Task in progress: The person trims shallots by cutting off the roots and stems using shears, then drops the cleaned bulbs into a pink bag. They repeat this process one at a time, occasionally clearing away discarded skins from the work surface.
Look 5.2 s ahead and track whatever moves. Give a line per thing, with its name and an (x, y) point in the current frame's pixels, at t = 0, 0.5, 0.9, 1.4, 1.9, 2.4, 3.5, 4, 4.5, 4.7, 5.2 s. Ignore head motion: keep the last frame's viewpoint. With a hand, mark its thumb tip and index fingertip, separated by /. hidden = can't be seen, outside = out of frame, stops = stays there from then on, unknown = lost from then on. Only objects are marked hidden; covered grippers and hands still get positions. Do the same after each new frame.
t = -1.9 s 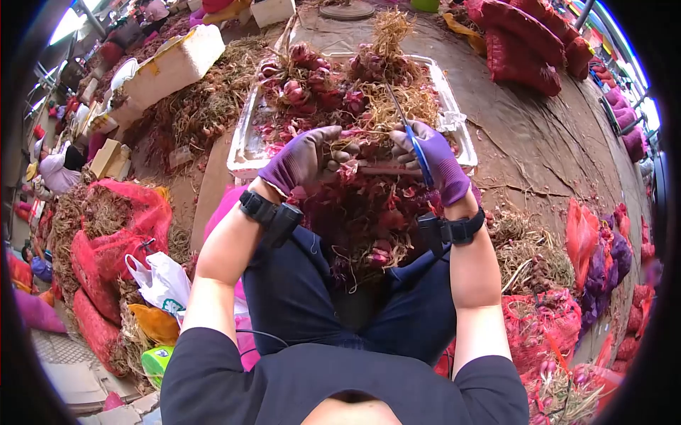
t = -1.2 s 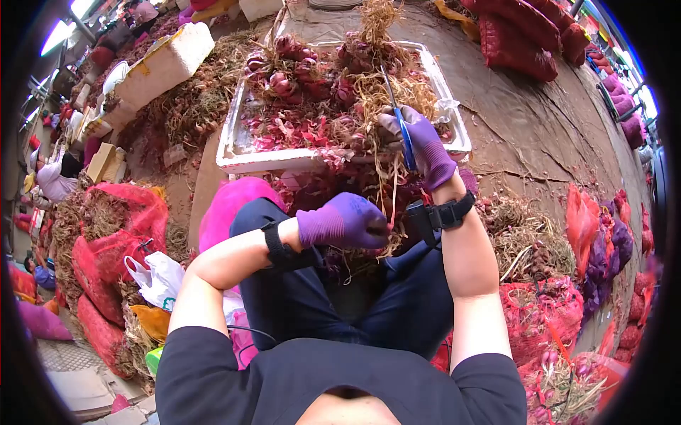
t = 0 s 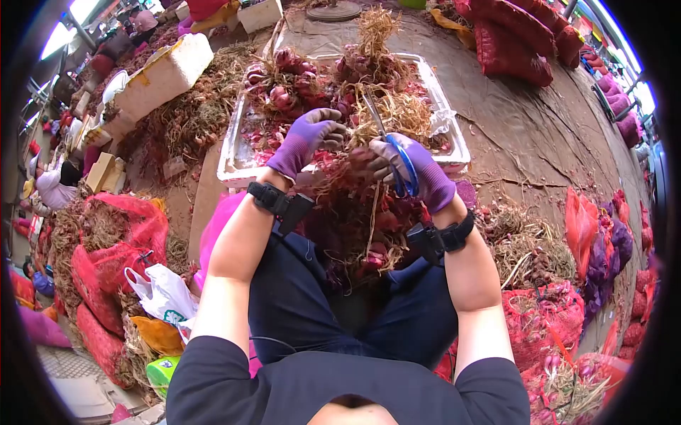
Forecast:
blue-handled shears: (387, 141) (394, 133) (375, 158) (368, 157) (373, 152) (405, 121) (408, 124) (420, 113) (385, 124) (388, 122) (403, 118)
small red shallot: hidden (345, 134) (317, 114) (339, 114) (287, 92) (364, 128) (363, 135) (366, 132) (368, 138) stops
shallot bunch with tangled dry stalks: (394, 117) (380, 113) (368, 114) (365, 108) (347, 85) stops
left hand: (339, 122)/(344, 120) (351, 139)/(352, 130) (321, 108)/(328, 107) (334, 111)/(335, 100) (278, 98)/(282, 87) (360, 133)/(371, 119) (357, 131)/(366, 125) (355, 146)/(359, 98) (358, 152)/(361, 103) (359, 145)/(360, 101) (362, 142)/(368, 115)
right hand: (372, 142)/(374, 146) (384, 127)/(379, 140) (369, 153)/(360, 175) (359, 143)/(353, 161) (380, 131)/(353, 158) (378, 127)/(389, 111) (380, 135)/(388, 115) (394, 121)/(400, 110) (375, 134)/(382, 113) (377, 135)/(384, 114) (382, 130)/(389, 111)

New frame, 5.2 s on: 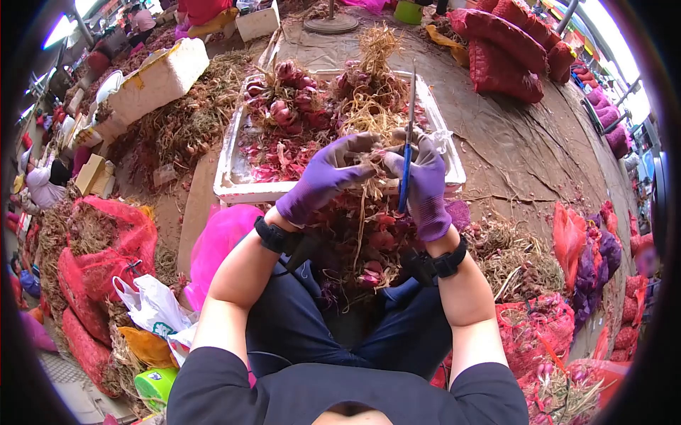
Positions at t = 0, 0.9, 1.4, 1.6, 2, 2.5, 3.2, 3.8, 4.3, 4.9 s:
blue-handled shears: (409, 142) (394, 145) (416, 143) (411, 146) (425, 137) (454, 134) (429, 135) (350, 164) (371, 163) (357, 160)
small red shallot: (375, 159) (373, 150) (374, 156) (371, 157) (375, 154) (411, 163) (340, 132) (314, 122) (328, 130) (316, 133)
left hand: (368, 165)/(374, 137) (362, 167)/(364, 124) (355, 153)/(362, 141) (365, 160)/(374, 149) (342, 136)/(350, 127) (357, 226)/(378, 210) (338, 141)/(350, 134) (295, 117)/(314, 109) (310, 124)/(324, 123) (311, 129)/(317, 134)
right hand: (388, 153)/(395, 134) (383, 159)/(391, 139) (392, 155)/(396, 134) (391, 157)/(393, 135) (395, 150)/(401, 128) (431, 134)/(433, 120) (400, 141)/(410, 120) (329, 190)/(352, 159) (347, 175)/(368, 161) (343, 188)/(364, 152)

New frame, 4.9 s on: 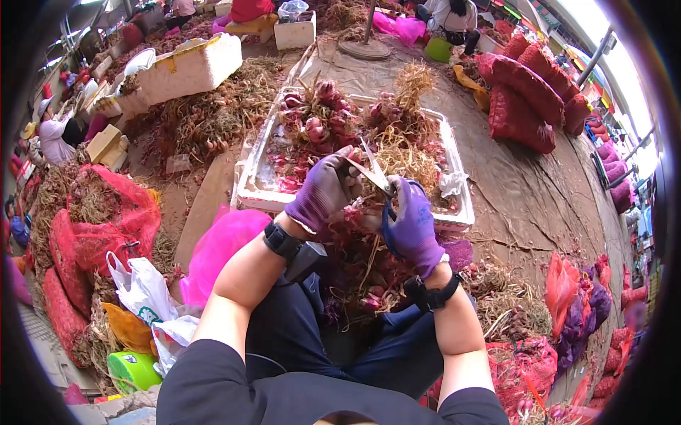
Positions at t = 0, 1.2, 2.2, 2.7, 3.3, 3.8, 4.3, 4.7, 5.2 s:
blue-handled shears: (386, 189) (410, 197) (451, 170) (396, 178) (410, 177) (419, 188) (390, 209) (422, 184) (432, 182)
small red shallot: (352, 157) (367, 166) hidden hidden hidden hidden hidden hidden hidden
cluster of red shallots: hidden hidden (369, 183) (373, 184) (379, 183) (371, 171) (365, 163) (360, 180) (402, 184)
left hand: (348, 152)/(354, 158) (371, 180)/(378, 157) (221, 195)/(218, 193) (363, 190)/(372, 179) (363, 187)/(368, 168) (355, 172)/(362, 156) (352, 158)/(360, 146) (350, 176)/(366, 162) (387, 176)/(393, 165)
right hand: (369, 212)/(394, 183) (390, 194)/(404, 188) (448, 175)/(455, 169) (392, 191)/(397, 171) (400, 189)/(411, 174) (418, 184)/(401, 192) (405, 188)/(366, 217) (411, 180)/(399, 184) (411, 191)/(420, 172)

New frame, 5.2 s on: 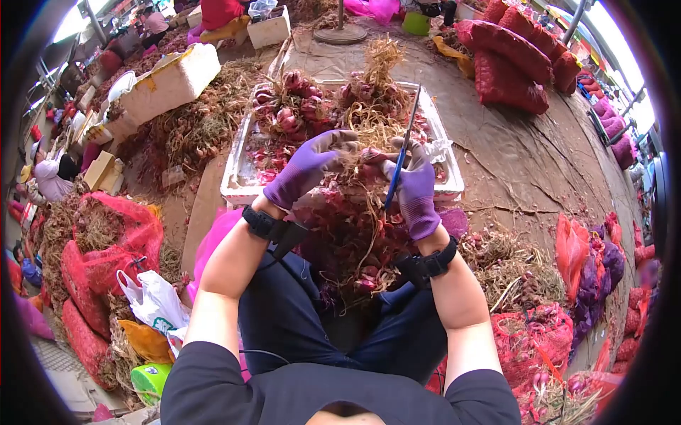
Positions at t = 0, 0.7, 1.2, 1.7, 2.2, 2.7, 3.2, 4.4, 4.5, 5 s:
blue-handled shears: (403, 152) (410, 154) (397, 156) (399, 149) (389, 152) (414, 142) (384, 152) (401, 148) stops
cluster of red shallots: (370, 158) (373, 165) (366, 169) (360, 171) (365, 174) (368, 169) (356, 169) (371, 162) (372, 167) (361, 155)
left hand: (352, 153)/(360, 140) (354, 163)/(365, 148) (364, 176)/(370, 158) (350, 160)/(364, 151) (355, 179)/(362, 163) (349, 174)/(358, 168) (345, 168)/(354, 160) (355, 171)/(362, 160) (358, 173)/(361, 147) (350, 158)/(361, 156)
right hand: (382, 164)/(389, 144) (388, 165)/(395, 148) (377, 172)/(386, 151) (374, 164)/(380, 146) (374, 169)/(379, 145) (394, 153)/(402, 135) (367, 164)/(371, 145) (383, 154)/(381, 149) (379, 157)/(386, 148) (382, 167)/(393, 140)

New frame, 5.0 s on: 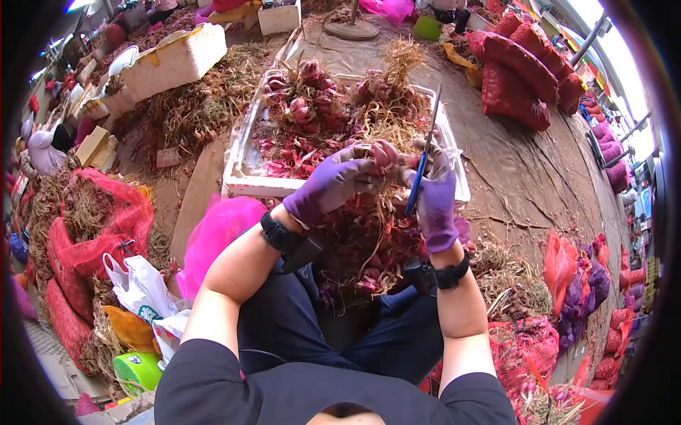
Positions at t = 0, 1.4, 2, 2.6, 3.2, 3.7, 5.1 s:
blue-handled shears: (425, 154) (368, 176) (380, 167) (389, 170) (403, 163) (416, 165) (457, 144)
cluster of red shallots: (383, 156) (341, 154) (337, 142) (358, 147) (382, 163) (374, 157) hidden
left hand: (373, 159)/(383, 158) (339, 148)/(339, 138) (316, 125)/(341, 128) (342, 133)/(356, 124) (380, 172)/(389, 148) (372, 158)/(381, 144) (348, 138)/(358, 127)
right hand: (403, 171)/(415, 144) (346, 206)/(371, 170) (355, 192)/(389, 166) (371, 176)/(390, 174) (386, 168)/(402, 148) (388, 168)/(413, 152) (439, 146)/(444, 137)

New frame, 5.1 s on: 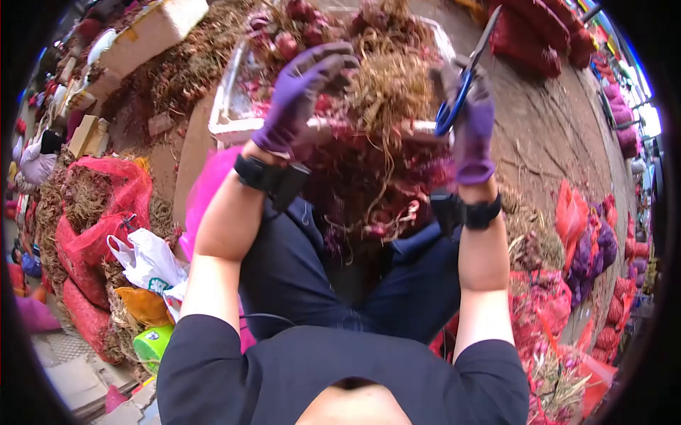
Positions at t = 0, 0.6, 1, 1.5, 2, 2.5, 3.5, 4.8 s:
blue-handled shears: (470, 68) (477, 90) (468, 97) (449, 96) (426, 98) (456, 82) (434, 83) (393, 113)
cluster of red shallots: hidden hidden hidden (408, 97) (405, 94) (374, 88) (341, 61) (329, 58)
left hand: (340, 63)/(352, 51) (412, 216)/(429, 218) (423, 138)/(431, 133) (392, 105)/(391, 71) (417, 119)/(422, 99) (372, 81)/(385, 80) (330, 54)/(345, 46) (312, 51)/(328, 44)
right hand: (450, 68)/(455, 61) (459, 81)/(460, 69) (450, 97)/(442, 90) (419, 100)/(422, 82) (411, 98)/(420, 82) (430, 84)/(439, 70) (406, 90)/(415, 86) (382, 126)/(381, 119)

